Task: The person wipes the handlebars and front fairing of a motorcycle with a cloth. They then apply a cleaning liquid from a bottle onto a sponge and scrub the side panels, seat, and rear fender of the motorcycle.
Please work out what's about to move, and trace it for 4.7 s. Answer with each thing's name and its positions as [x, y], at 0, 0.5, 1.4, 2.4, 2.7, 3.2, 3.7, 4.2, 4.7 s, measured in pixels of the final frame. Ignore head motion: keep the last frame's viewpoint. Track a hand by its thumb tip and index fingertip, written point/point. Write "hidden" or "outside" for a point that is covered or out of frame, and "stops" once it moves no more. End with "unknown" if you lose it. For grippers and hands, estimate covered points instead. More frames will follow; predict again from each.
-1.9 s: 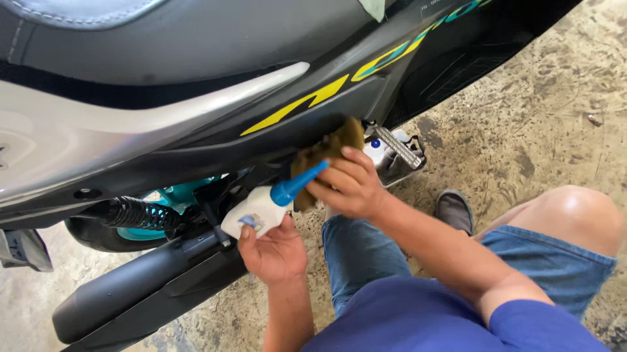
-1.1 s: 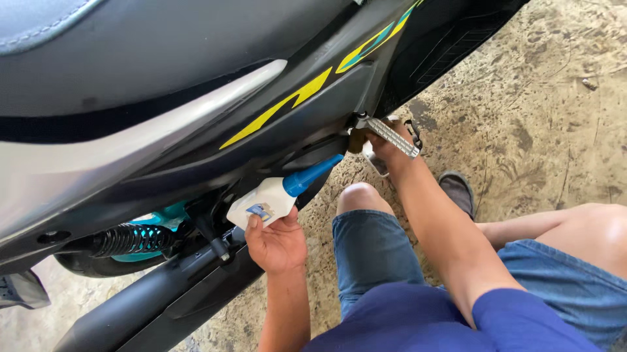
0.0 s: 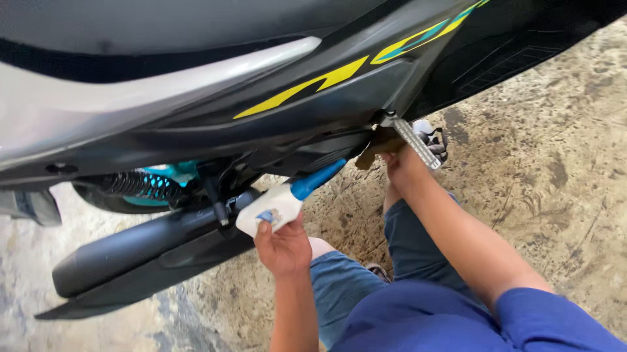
white squeeze bottle with blue nozzle: [277, 205] [243, 211] [199, 191] [202, 189] [209, 185] [204, 172] [213, 172] [223, 175] [229, 171]
brown sponge: [380, 145] [347, 146] [324, 140] [313, 146] [318, 144] [307, 152] [374, 127] [374, 130] [330, 168]
left hand: [262, 225]/[259, 202] [230, 229]/[228, 205] [186, 206]/[189, 185] [200, 199]/[187, 188] [205, 192]/[193, 181] [186, 183]/[199, 169] [192, 184]/[201, 166] [206, 185]/[213, 167] [212, 181]/[219, 163]
right hand: [403, 136]/[395, 132] [324, 167]/[327, 142] [292, 165]/[297, 151] [290, 177]/[299, 153] [289, 174]/[302, 152] [280, 175]/[279, 149] [346, 133]/[368, 124] [361, 135]/[372, 136] [321, 169]/[325, 163]

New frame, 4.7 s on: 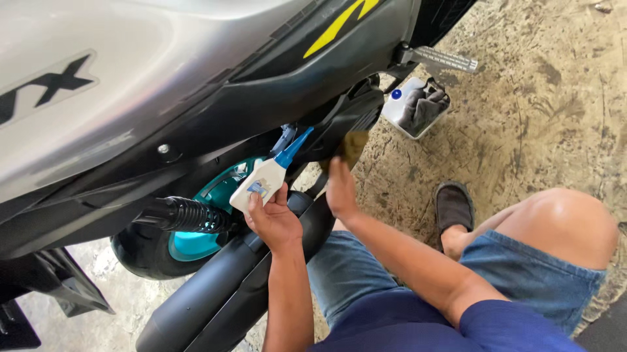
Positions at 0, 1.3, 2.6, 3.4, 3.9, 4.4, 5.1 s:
white squeeze bottle with blue nozzle: [264, 181] [265, 183] [262, 184] [250, 190] [229, 196] [231, 194] [217, 201]
brown sponge: [351, 148] [372, 99] [379, 89] [356, 145] [320, 142] [277, 137] [282, 144]
left hand: [253, 195]/[252, 178] [254, 196]/[256, 178] [250, 199]/[253, 180] [242, 205]/[237, 188] [222, 210]/[217, 197] [224, 208]/[220, 193] [220, 207]/[204, 200]
right hand: [343, 151]/[344, 145] [367, 112]/[373, 97] [379, 102]/[379, 93] [342, 163]/[347, 150] [276, 134]/[284, 128] [279, 144]/[283, 136] [307, 129]/[280, 124]

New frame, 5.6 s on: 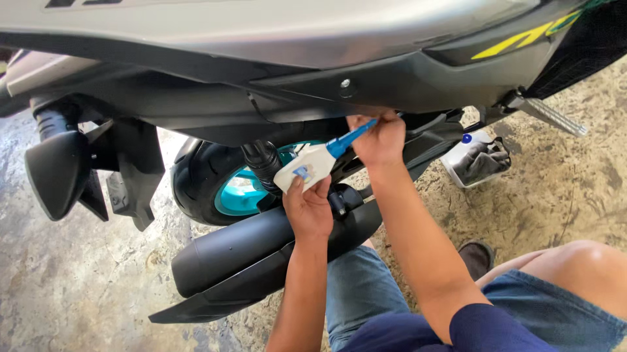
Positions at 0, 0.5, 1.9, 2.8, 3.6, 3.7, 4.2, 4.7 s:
white squeeze bottle with blue nozzle: [310, 166] [304, 169] [274, 200] [253, 220] [266, 217] [269, 216] [280, 196] [266, 197]
brown sponge: [393, 125] [404, 113] [326, 138] [260, 150] [221, 126] [264, 129] [276, 107] [296, 131]
left hand: [297, 179]/[299, 162] [289, 183]/[293, 162] [258, 217]/[264, 189] [242, 239]/[243, 216] [255, 235]/[257, 209] [258, 232]/[261, 206] [269, 212]/[269, 188] [257, 217]/[253, 189]
right hand: [383, 102]/[371, 92] [406, 107]/[396, 100] [342, 127]/[343, 121] [281, 151]/[255, 147] [271, 153]/[245, 137] [292, 142]/[269, 135] [329, 126]/[281, 116] [308, 152]/[291, 133]

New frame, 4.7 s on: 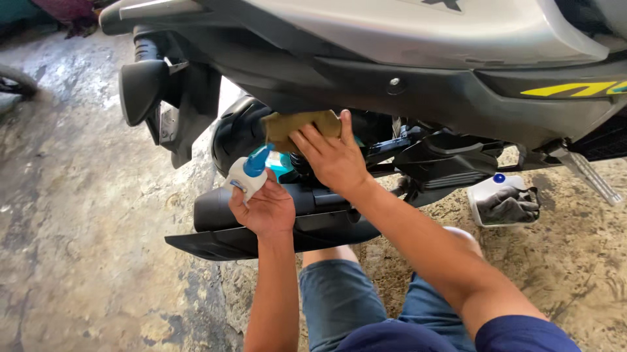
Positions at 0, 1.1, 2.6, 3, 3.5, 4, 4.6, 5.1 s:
white squeeze bottle with blue nozzle: [249, 174] [242, 172] [191, 168] [208, 187] [248, 213] [227, 196] [160, 161] [180, 152]
brown sponge: [298, 128] [299, 133] [282, 145] [365, 187] [345, 212] [330, 234] [214, 224] [229, 219]
left hand: [234, 187]/[241, 163] [227, 187]/[234, 161] [164, 180]/[183, 162] [185, 191]/[193, 170] [251, 221]/[249, 197] [211, 196]/[213, 175] [129, 164]/[146, 144] [148, 148]/[166, 134]
right hand: [301, 150]/[292, 128] [309, 128]/[307, 114] [279, 167]/[273, 143] [362, 202]/[368, 188] [341, 230]/[368, 202] [308, 245]/[342, 221] [215, 248]/[216, 212] [230, 236]/[230, 206]

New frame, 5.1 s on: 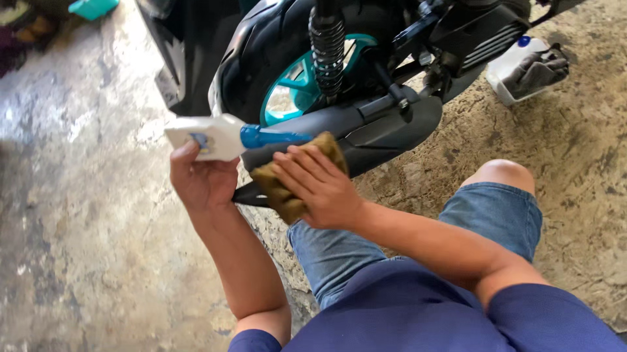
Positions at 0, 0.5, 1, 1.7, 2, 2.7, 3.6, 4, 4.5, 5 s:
white squeeze bottle with blue nozzle: [218, 137] [225, 144] [213, 150] [215, 161] [219, 154] [253, 130] [161, 211] [183, 178] [174, 191] [178, 196]
brown sponge: [298, 178] [325, 163] [402, 137] [395, 127] [398, 126] [385, 174] [267, 204] [366, 164] [350, 98] [349, 111]
left hand: [188, 146]/[195, 125] [196, 152]/[198, 126] [190, 163]/[192, 136] [190, 172]/[201, 146] [194, 168]/[203, 147] [222, 142]/[231, 116] [137, 240]/[138, 211] [151, 204]/[161, 176] [155, 213]/[161, 184] [156, 217]/[162, 190]
right hand: [306, 195]/[293, 164] [323, 171]/[316, 148] [383, 154]/[390, 124] [392, 144]/[389, 122] [402, 130]/[404, 105] [402, 144]/[379, 135] [271, 234]/[237, 224] [366, 189]/[357, 168] [371, 115]/[345, 90] [372, 114]/[351, 95]

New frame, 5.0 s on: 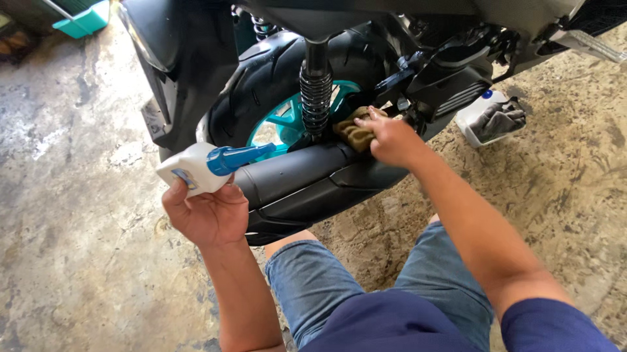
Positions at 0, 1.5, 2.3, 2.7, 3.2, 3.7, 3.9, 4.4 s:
white squeeze bottle with blue nozzle: [201, 167] [268, 163] [176, 207] [172, 212] [168, 204] [146, 210] [145, 212] [164, 215]
brown sponge: [357, 128] [381, 118] [288, 161] [281, 200] [255, 209] [195, 230] [196, 192] [227, 173]
left hand: [176, 183]/[189, 159] [261, 165]/[254, 156] [148, 218]/[157, 202] [148, 226]/[158, 206] [145, 221]/[155, 203] [126, 233]/[132, 217] [123, 231]/[130, 215] [134, 226]/[147, 208]
right hand: [377, 134]/[360, 115] [392, 119]/[386, 102] [300, 193]/[280, 164] [296, 228]/[267, 216] [280, 244]/[255, 218] [216, 249]/[197, 234] [210, 196]/[222, 191] [234, 173]/[247, 174]

